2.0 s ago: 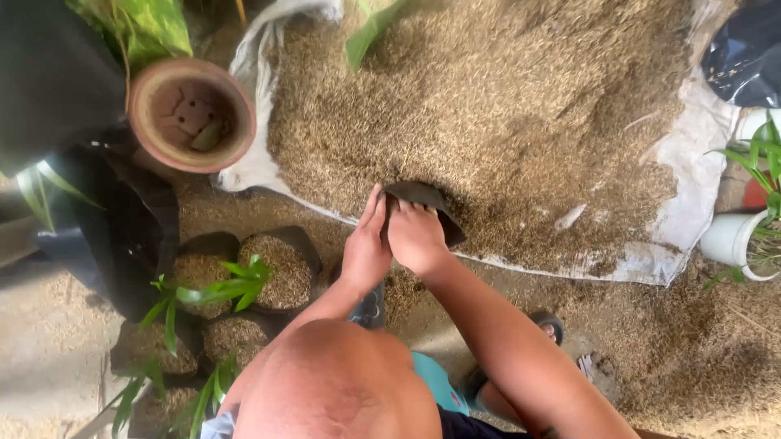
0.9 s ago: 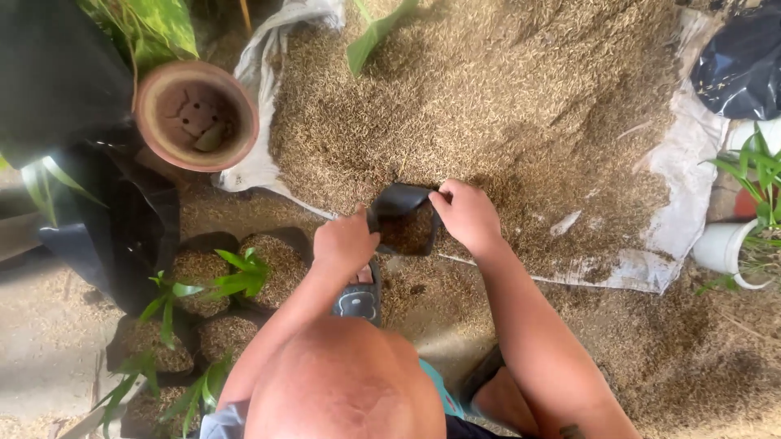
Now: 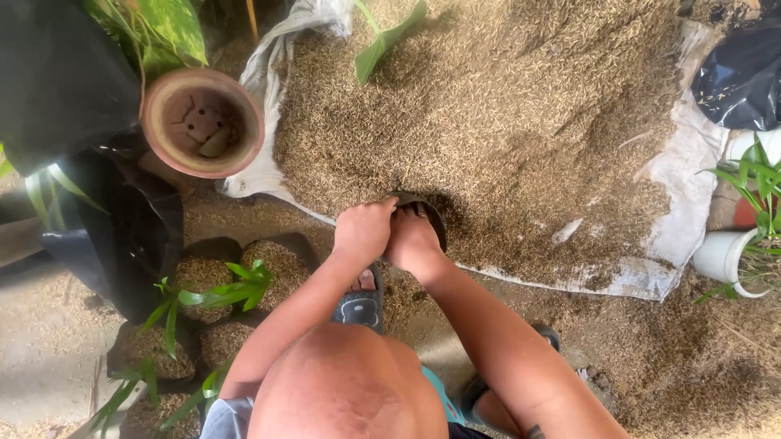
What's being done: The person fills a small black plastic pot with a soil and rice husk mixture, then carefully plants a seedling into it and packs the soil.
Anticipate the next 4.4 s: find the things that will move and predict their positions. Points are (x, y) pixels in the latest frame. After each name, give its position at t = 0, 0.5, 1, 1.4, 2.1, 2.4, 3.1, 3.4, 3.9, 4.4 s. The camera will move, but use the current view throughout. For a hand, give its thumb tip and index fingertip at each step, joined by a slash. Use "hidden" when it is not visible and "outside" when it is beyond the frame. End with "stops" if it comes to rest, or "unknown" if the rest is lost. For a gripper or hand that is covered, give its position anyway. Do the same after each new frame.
small black plastic nursery pot: (419, 216) (412, 229) (413, 232) (415, 221) (407, 228) (411, 229) (419, 231) (420, 230) (423, 223) (418, 233)
left hand: (391, 215)/(394, 212) (388, 225)/(386, 199) (402, 243)/(378, 187) (380, 214)/(391, 189) (390, 216)/(394, 190) (389, 215)/(396, 196) (413, 215)/(421, 204) (416, 212)/(426, 204) (416, 207)/(425, 199) (410, 251)/(380, 204)
right hand: (390, 236)/(392, 221) (428, 249)/(439, 259) (449, 201)/(452, 188) (401, 257)/(395, 222) (397, 231)/(395, 213) (428, 256)/(439, 271) (416, 266)/(413, 242) (403, 252)/(412, 217) (397, 253)/(411, 213) (449, 233)/(466, 235)

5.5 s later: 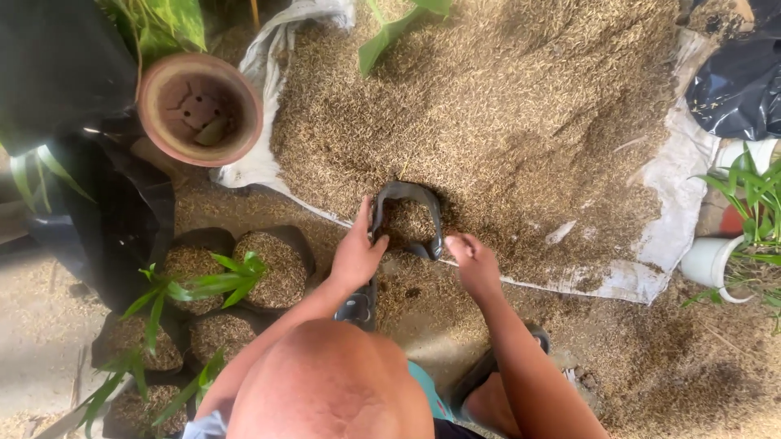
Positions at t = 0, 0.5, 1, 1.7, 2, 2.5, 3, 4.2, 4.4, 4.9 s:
small black plastic nursery pot: (408, 219) (409, 220) (407, 218) (410, 221) (403, 224) (393, 234) (383, 244) stops
left hand: (386, 238)/(366, 195) (385, 253)/(370, 202) (389, 250)/(368, 200) (385, 239)/(383, 243) (379, 250)/(378, 252) (370, 260)/(362, 284) (361, 277)/(350, 298) (359, 238)/(353, 229) (356, 255)/(336, 220) (352, 246)/(344, 257)
right hand: (444, 243)/(448, 243) (524, 210)/(522, 219) (525, 171)/(525, 177) (498, 226)/(506, 217) (434, 243)/(440, 224) (385, 255)/(407, 227) (380, 281)/(393, 247) (386, 247)/(406, 231) (380, 241)/(409, 228) (366, 250)/(377, 229)

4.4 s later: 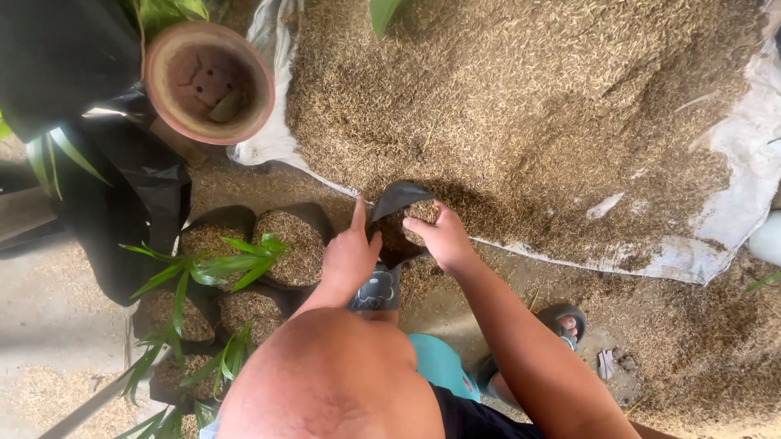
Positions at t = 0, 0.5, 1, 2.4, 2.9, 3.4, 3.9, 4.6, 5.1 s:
small black plastic nursery pot: (402, 222) (405, 221) (403, 225) (399, 232) (414, 230) (437, 221) stops
left hand: (378, 237)/(357, 201) (374, 227)/(367, 238) (386, 265)/(369, 238) (380, 252)/(360, 211) (383, 235)/(374, 218) (403, 232)/(387, 185) (401, 234)/(385, 192) (397, 243)/(382, 214) (399, 254)/(417, 238)
right hand: (403, 222)/(435, 207) (388, 232)/(400, 209) (405, 254)/(403, 226) (425, 234)/(408, 204) (450, 223)/(455, 231) (519, 203)/(523, 203) (597, 108)/(571, 127) (570, 179)/(569, 178) (554, 201)/(541, 202)

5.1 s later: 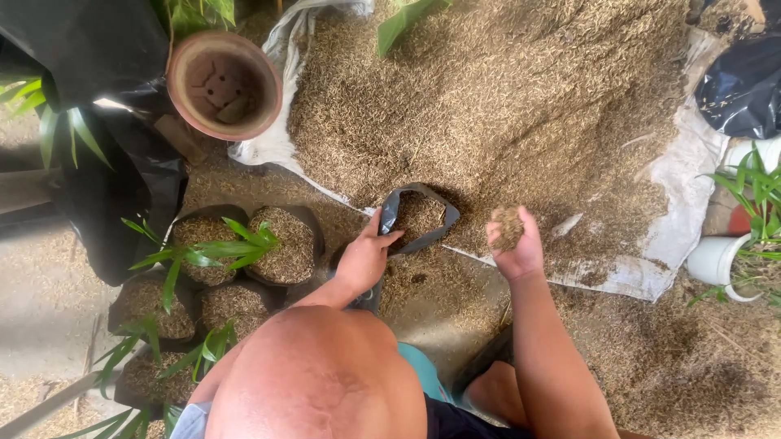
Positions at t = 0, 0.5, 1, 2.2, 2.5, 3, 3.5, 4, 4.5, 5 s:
left hand: (383, 249)/(400, 235) (389, 240)/(386, 208) (397, 258)/(389, 211) (388, 251)/(392, 249) (396, 265)/(399, 255) (396, 258)/(400, 251) (387, 216)/(379, 215) (390, 222)/(389, 232) (386, 222)/(384, 229) (386, 224)/(381, 231)
right hand: (522, 209)/(511, 210) (409, 208)/(411, 211) (385, 237)/(407, 199) (402, 231)/(404, 217) (406, 245)/(410, 221) (436, 246)/(422, 224) (412, 235)/(407, 216) (409, 215)/(435, 208) (430, 216)/(437, 208) (440, 226)/(440, 205)

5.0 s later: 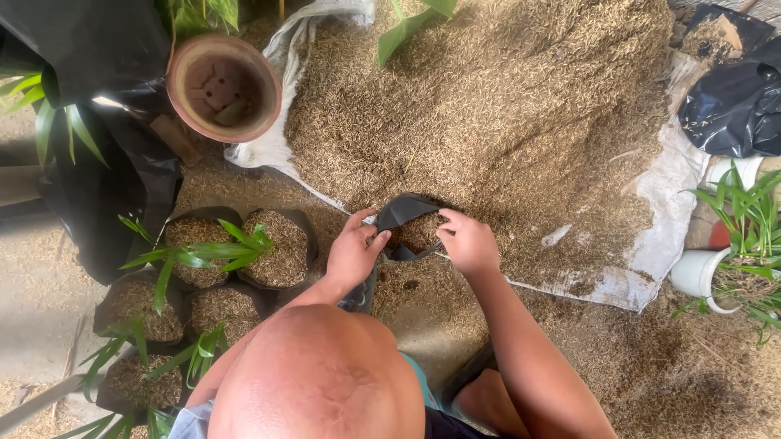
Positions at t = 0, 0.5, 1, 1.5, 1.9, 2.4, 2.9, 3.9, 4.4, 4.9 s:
small black plastic nursery pot: (412, 227) (419, 226) (419, 221) (421, 226) (428, 228) (403, 219) (448, 226) (467, 247) (444, 225) (437, 222)
left hand: (384, 230)/(379, 237) (386, 228)/(388, 233) (384, 237)/(387, 204) (390, 231)/(387, 201) (403, 232)/(383, 203) (385, 230)/(371, 201) (431, 220)/(422, 213) (452, 243)/(454, 232) (411, 272)/(423, 253) (416, 252)/(411, 227)
right hand: (438, 234)/(438, 213) (452, 233)/(456, 248) (444, 241)/(448, 257) (443, 243)/(446, 255) (563, 207)/(563, 213) (506, 176)/(530, 184) (538, 221)/(528, 222) (482, 229)/(485, 210) (445, 215)/(440, 212) (451, 218)/(459, 221)

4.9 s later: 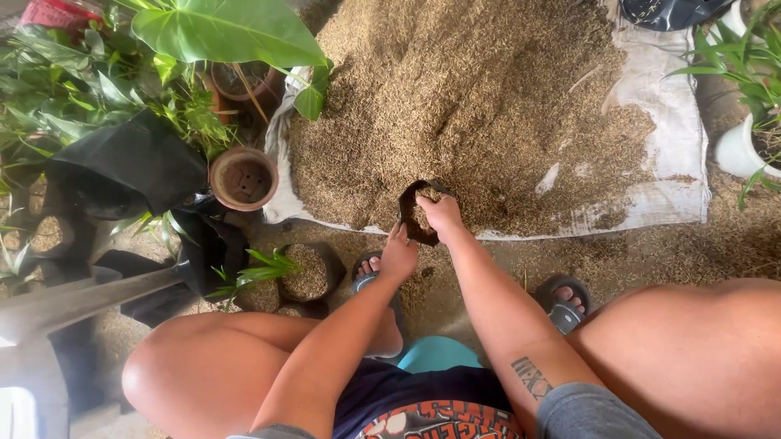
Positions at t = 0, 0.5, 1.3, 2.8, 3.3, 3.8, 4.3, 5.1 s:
small black plastic nursery pot: (422, 211) (424, 211) (427, 211) (422, 210) (422, 216) (423, 216) (435, 217) (447, 229)
left hand: (410, 241)/(405, 224) (416, 242)/(402, 229) (415, 235)/(414, 235) (427, 248)/(430, 244) (428, 251)/(432, 246) (408, 233)/(399, 231) (410, 230)/(416, 232) (421, 243)/(427, 259)
right hand: (412, 199)/(436, 202) (409, 216)/(434, 200) (429, 228)/(446, 213) (442, 245)/(437, 230) (444, 206)/(438, 200) (436, 189)/(441, 179) (456, 205)/(466, 206) (518, 176)/(531, 182)

